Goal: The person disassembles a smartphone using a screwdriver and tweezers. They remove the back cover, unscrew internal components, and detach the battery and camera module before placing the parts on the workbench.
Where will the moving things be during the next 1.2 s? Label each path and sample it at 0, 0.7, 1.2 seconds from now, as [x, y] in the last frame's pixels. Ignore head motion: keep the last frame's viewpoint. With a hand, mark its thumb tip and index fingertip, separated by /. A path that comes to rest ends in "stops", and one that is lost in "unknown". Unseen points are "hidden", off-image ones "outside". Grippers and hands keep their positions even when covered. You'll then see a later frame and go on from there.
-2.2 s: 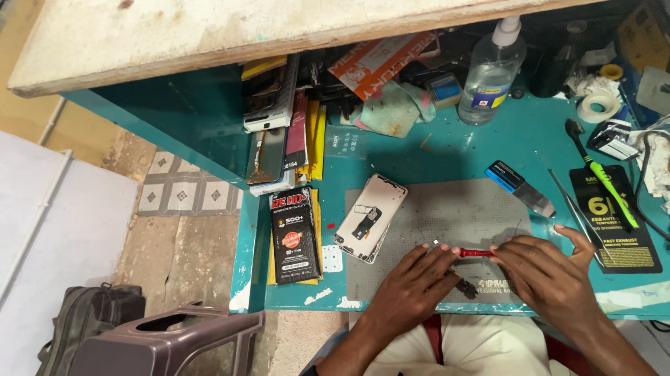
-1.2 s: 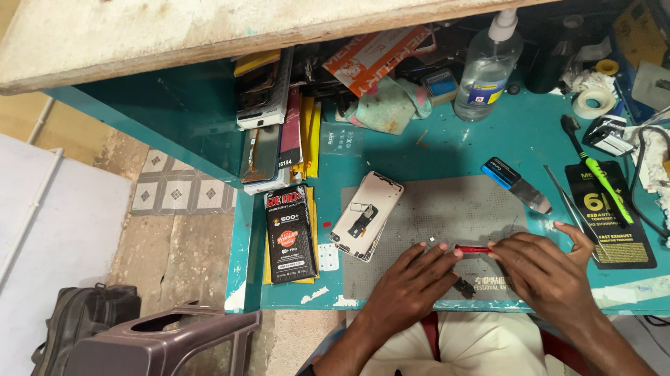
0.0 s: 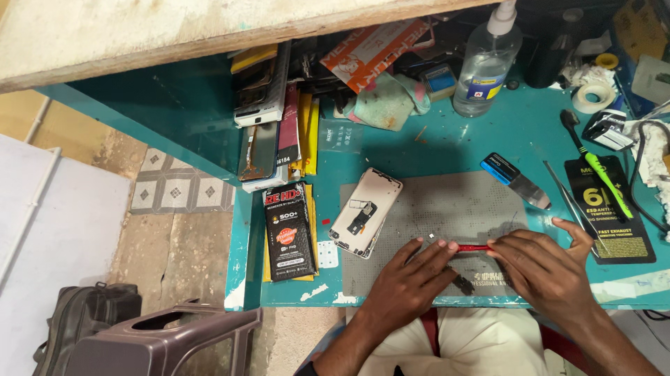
red precision screwdriver: [474, 248] [481, 242] [498, 224]
small black phone component: [463, 284] [463, 284] [418, 236]
left hand: [442, 283]/[453, 273] [439, 279]/[451, 269] [409, 253]/[404, 238]
right hand: [495, 256]/[491, 247] [498, 252]/[499, 244] [510, 238]/[516, 236]

